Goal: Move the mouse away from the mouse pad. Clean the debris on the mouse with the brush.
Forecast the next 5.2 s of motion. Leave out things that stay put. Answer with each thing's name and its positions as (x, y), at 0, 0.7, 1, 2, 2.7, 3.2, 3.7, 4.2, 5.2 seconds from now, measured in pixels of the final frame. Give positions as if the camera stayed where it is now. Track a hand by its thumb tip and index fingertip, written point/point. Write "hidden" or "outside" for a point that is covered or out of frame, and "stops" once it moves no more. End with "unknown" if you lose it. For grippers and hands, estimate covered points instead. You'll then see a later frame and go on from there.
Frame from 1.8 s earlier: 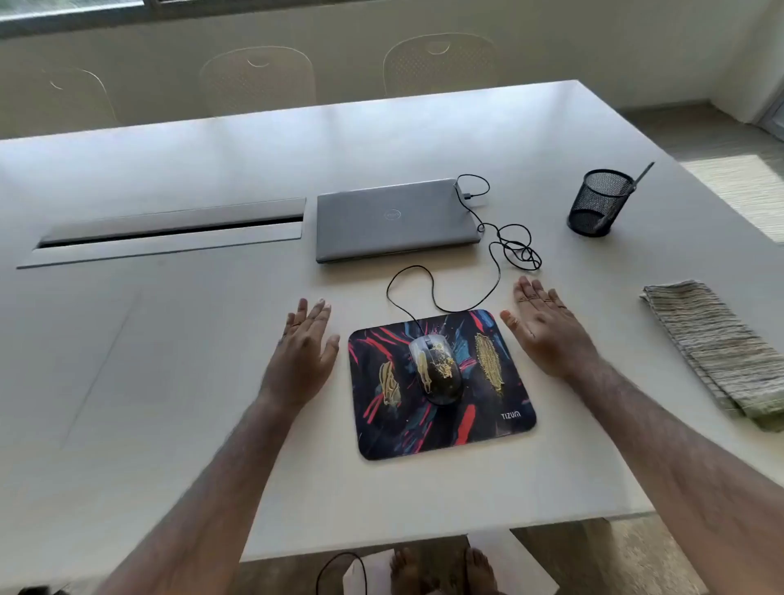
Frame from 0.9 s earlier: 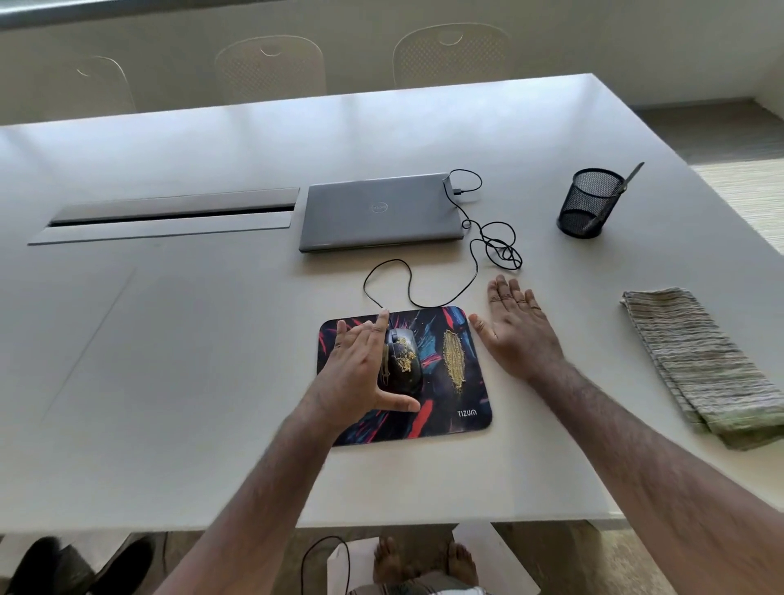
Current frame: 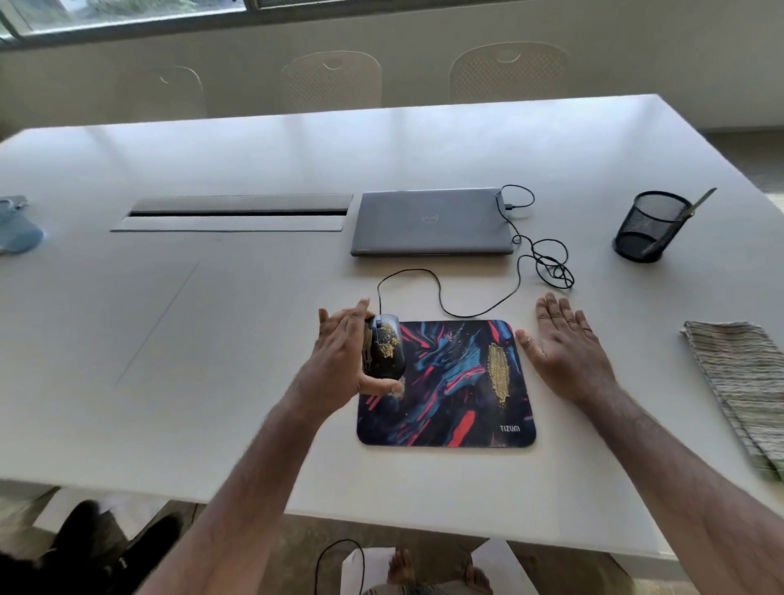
black wired computer mouse: (383, 348) (295, 351) (282, 361) stops
small wooden-handled brush: (680, 222) (680, 222) (680, 222) (680, 222) (680, 222) (680, 222) (680, 222) (680, 223) (740, 169)
left hand: (408, 386)/(364, 298) (309, 391)/(279, 313) (288, 399)/(267, 322) (325, 368)/(299, 303) (481, 323)/(458, 277) (602, 310)/(577, 272) (660, 317)/(631, 278) (645, 317)/(630, 276) (643, 318)/(631, 278)
right hand: (523, 329)/(544, 299) (524, 333)/(545, 298) (523, 333)/(543, 298) (524, 331)/(545, 296) (534, 323)/(548, 298) (611, 295)/(617, 273) (706, 227)/(726, 207) (682, 202)/(697, 202) outside/(779, 150)

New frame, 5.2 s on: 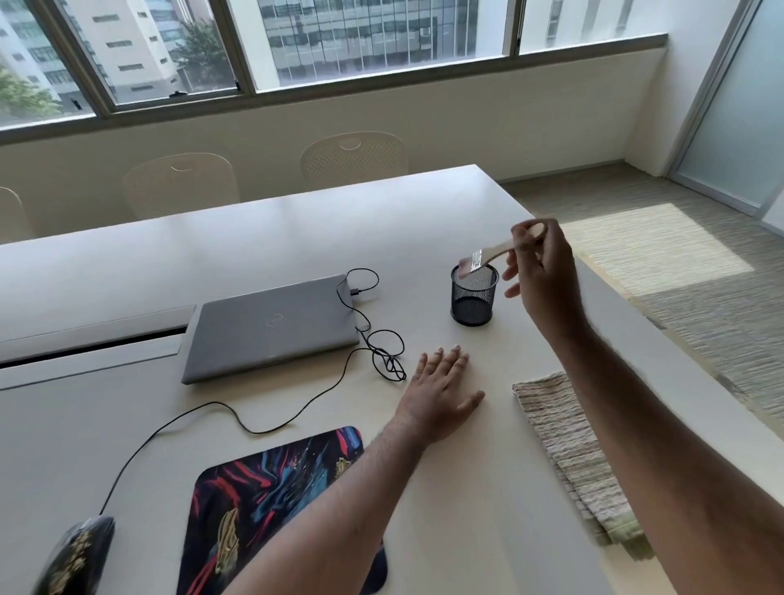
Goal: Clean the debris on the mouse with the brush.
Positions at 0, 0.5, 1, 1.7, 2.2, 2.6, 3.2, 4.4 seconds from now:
black wired computer mouse: (74, 563) (74, 563) (74, 563) (74, 563) (78, 570) (64, 564) (15, 555) outside
small wooden-handled brush: (500, 249) (432, 295) (311, 352) (186, 428) (123, 495) (112, 507) (22, 490) (38, 497)
left hand: (477, 389)/(462, 349) (416, 407)/(408, 364) (264, 462)/(255, 413) outside (93, 593)/outside (62, 590)/(24, 586) outside outside
right hand: (519, 230)/(516, 234) (437, 285)/(447, 285) (323, 343)/(328, 344) (186, 425)/(202, 422) (122, 494)/(133, 485) (111, 502)/(118, 496) (16, 485)/(28, 483) (31, 495)/(47, 491)

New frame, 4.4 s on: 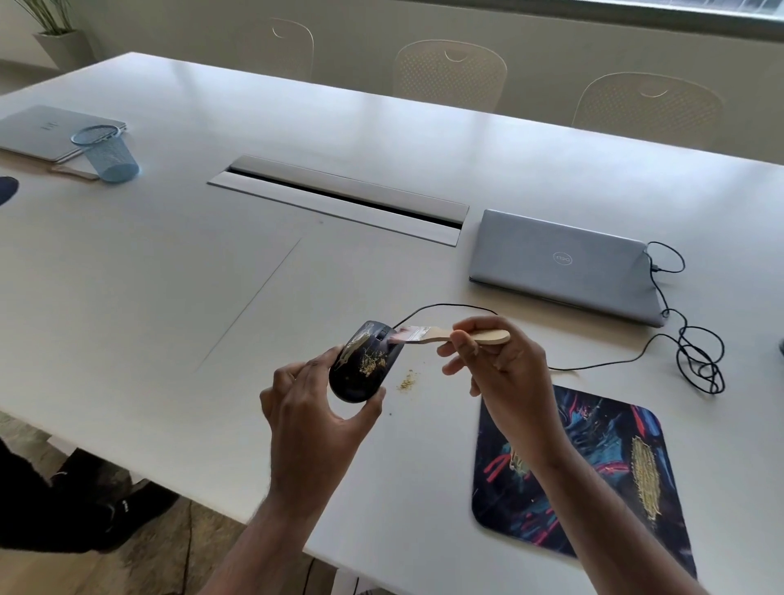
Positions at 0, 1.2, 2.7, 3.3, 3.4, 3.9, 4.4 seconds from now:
small wooden-handled brush: (448, 335) (422, 356) (425, 378) (446, 368) (422, 384) (454, 356) (445, 340)
right hand: (458, 332)/(456, 333) (427, 358)/(429, 355) (440, 373)/(438, 368) (455, 368)/(451, 363) (437, 382)/(431, 374) (463, 353)/(459, 350) (450, 340)/(451, 336)

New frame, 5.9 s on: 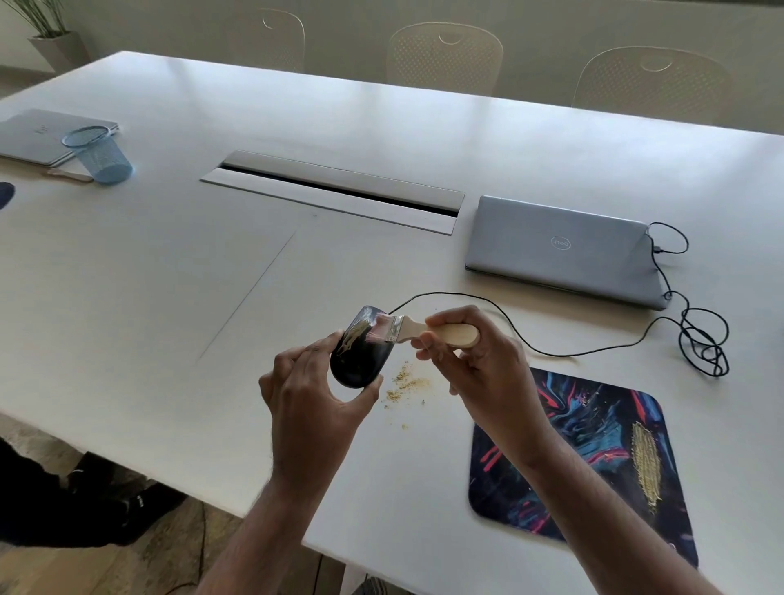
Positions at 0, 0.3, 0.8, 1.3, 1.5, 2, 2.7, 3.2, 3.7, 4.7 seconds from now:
small wooden-handled brush: (424, 331) (423, 331) (424, 339) (426, 342) (423, 349) (427, 355) (413, 350) (413, 345) (420, 339) (452, 317)
right hand: (426, 337)/(431, 330) (428, 333)/(433, 328) (430, 335)/(435, 331) (431, 340)/(434, 335) (430, 344)/(431, 338) (439, 349)/(434, 345) (418, 340)/(413, 346) (421, 328)/(418, 336) (429, 326)/(422, 329) (461, 307)/(453, 310)

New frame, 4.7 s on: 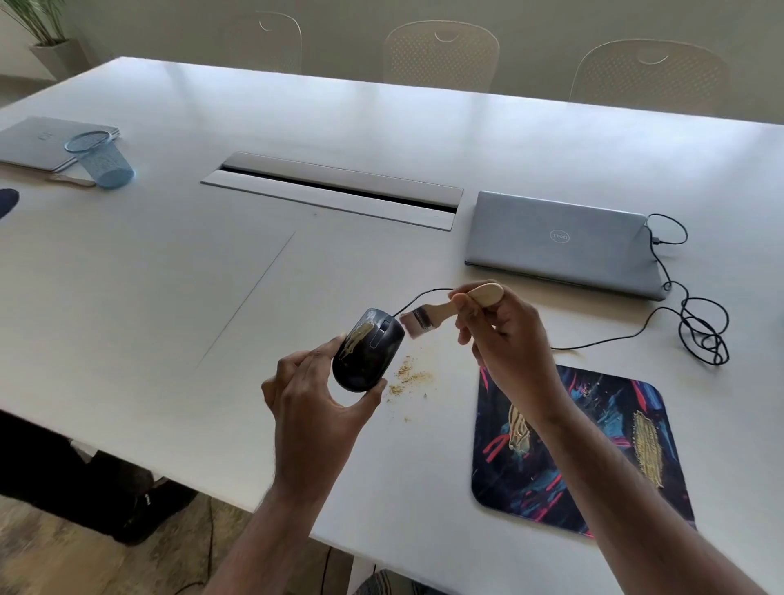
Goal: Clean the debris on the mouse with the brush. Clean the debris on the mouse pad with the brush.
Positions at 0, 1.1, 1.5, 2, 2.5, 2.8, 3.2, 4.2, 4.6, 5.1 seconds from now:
black wired computer mouse: (368, 350) (363, 350) (364, 349) (363, 351) (362, 350) (362, 350) (362, 352) (357, 373) stops
small wooden-handled brush: (451, 309) (455, 305) (436, 297) (445, 295) (434, 301) (426, 308) (435, 310) (493, 352) (550, 370) (610, 389)
left hand: (384, 390)/(340, 344) (379, 386)/(332, 343) (378, 391)/(335, 342) (376, 392)/(332, 346) (374, 391)/(333, 343) (375, 391)/(334, 342) (376, 390)/(334, 344) (382, 401)/(337, 374) (385, 401)/(335, 384) (425, 400)/(368, 366)
right hand: (460, 300)/(452, 302) (466, 295)/(455, 298) (446, 281)/(443, 289) (453, 281)/(451, 291) (430, 291)/(442, 301) (419, 301)/(433, 307) (431, 303)/(442, 313) (499, 338)/(500, 344) (556, 354)/(552, 361) (625, 370)/(617, 382)

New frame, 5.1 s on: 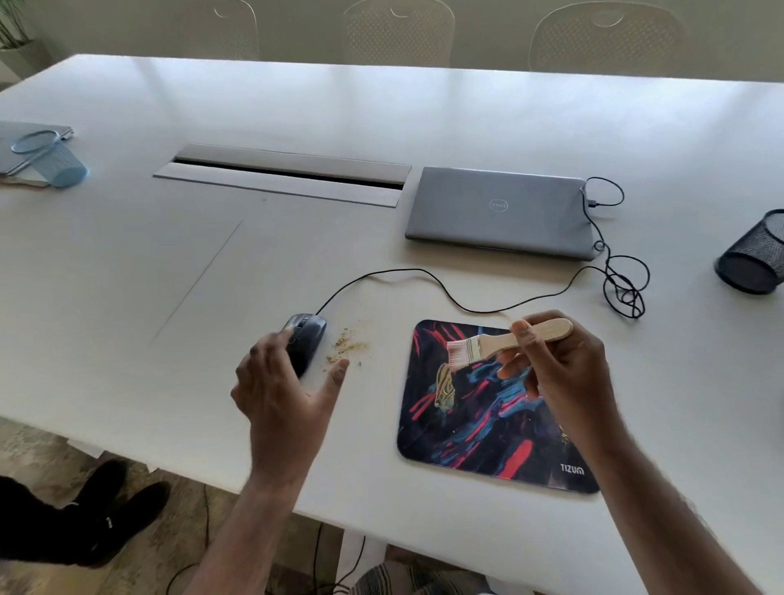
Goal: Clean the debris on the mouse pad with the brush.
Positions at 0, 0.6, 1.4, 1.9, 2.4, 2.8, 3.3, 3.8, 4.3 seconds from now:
small wooden-handled brush: (510, 341) (604, 355) (574, 334) (577, 337) (561, 333) (535, 335) (544, 335) (574, 328) (542, 316)
left hand: (348, 365)/(294, 337) (418, 385)/(407, 346) (411, 386)/(411, 350) stops
right hand: (521, 322)/(517, 335) (631, 337)/(601, 348) (570, 325)/(571, 326) (564, 325)/(583, 334) (557, 324)/(573, 332) (536, 326)/(551, 333) (540, 323)/(551, 332) (571, 313)/(588, 325) (539, 307)/(552, 313)

